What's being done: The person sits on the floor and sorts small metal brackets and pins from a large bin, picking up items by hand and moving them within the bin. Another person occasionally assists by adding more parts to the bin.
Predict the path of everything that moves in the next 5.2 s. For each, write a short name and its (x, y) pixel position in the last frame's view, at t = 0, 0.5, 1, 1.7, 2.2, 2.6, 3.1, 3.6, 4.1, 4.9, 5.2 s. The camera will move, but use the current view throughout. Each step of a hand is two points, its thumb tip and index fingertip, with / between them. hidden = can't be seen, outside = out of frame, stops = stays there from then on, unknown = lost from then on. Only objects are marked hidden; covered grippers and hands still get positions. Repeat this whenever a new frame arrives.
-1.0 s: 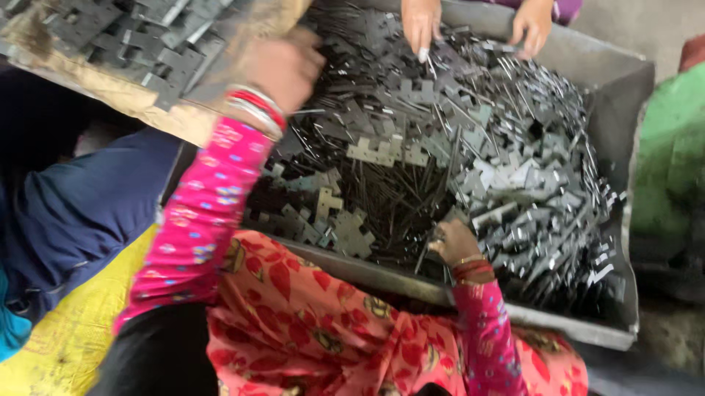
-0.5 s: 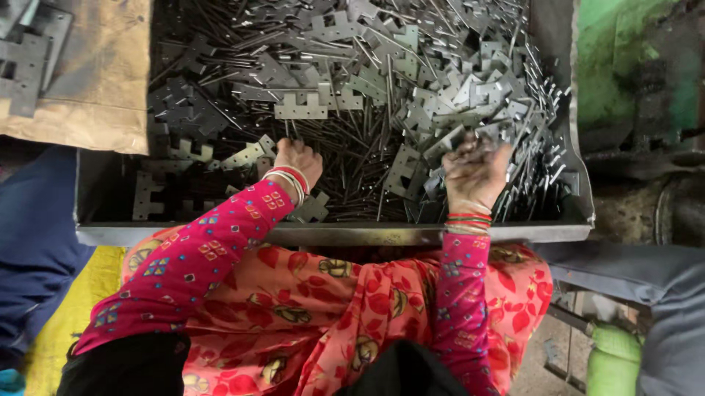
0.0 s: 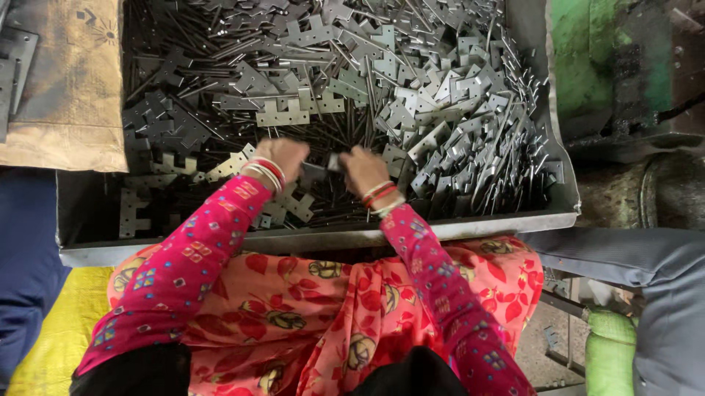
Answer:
pale notched hinge plate: (283, 112) (283, 112) (283, 112) (283, 112) (283, 112) (283, 101) (314, 117) (332, 114) (343, 114) (269, 69) (144, 0)
grey metal hinge plate: (317, 168) (322, 120) (344, 133) hidden hidden hidden hidden hidden hidden hidden hidden
small notched steel bracket: hidden (418, 168) (362, 159) hidden hidden hidden hidden hidden hidden hidden hidden
hinge plate with pin: hidden hidden hidden (388, 160) (372, 173) (421, 170) (338, 145) hidden hidden hidden hidden
small notched steel bracket: hidden hidden hidden hidden hidden hidden hidden (397, 176) (394, 121) hidden hidden
left hand: (293, 168)/(297, 159) (319, 121)/(317, 118) (332, 148)/(334, 128) (31, 35)/outside (274, 102)/(258, 90) (291, 123)/(292, 110) (306, 103)/(306, 104) (333, 120)/(331, 114) (326, 143)/(327, 114) (247, 100)/(254, 67) (144, 62)/(128, 21)
right hand: (346, 169)/(346, 162) (427, 136)/(417, 141) (358, 160)/(369, 149) (375, 172)/(393, 155) (384, 163)/(388, 144) (438, 152)/(427, 152) (345, 156)/(350, 148) (408, 155)/(399, 151) (371, 140)/(391, 132) (379, 157)/(391, 127) (378, 160)/(383, 134)

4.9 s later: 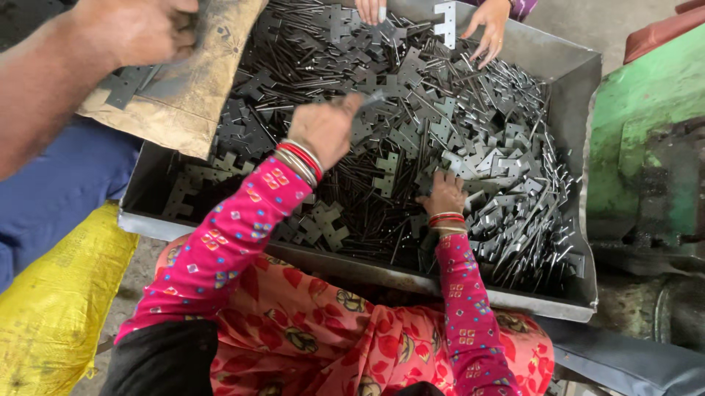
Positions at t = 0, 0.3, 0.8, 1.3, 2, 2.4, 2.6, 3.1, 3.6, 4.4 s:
pale notched hinge plate: (372, 101) (288, 23) hidden hidden hidden hidden hidden hidden hidden hidden
grey hinge plate with pin: hidden hidden (436, 185) (405, 187) (390, 187) (380, 184) (384, 183) (392, 176) (398, 170) hidden
shiny notched steel bracket: hidden hidden hidden hidden hidden (459, 165) (452, 174) (409, 210) (399, 195) hidden
left hand: (337, 121)/(353, 96) (258, 68)/(261, 34) (289, 62)/(272, 43) (404, 191)/(407, 176) (388, 207)/(389, 201) (394, 180)/(394, 180) (394, 179)/(399, 177) (399, 199)/(395, 180) (387, 199)/(384, 177) (359, 155)/(369, 126)
right hand: (419, 200)/(438, 176) (419, 202)/(430, 180) (426, 186)/(434, 187) (393, 201)/(395, 191) (412, 197)/(419, 189) (438, 188)/(441, 176) (465, 179)/(464, 173) (441, 189)/(421, 190) (418, 196)/(398, 184) (366, 234)/(377, 225)

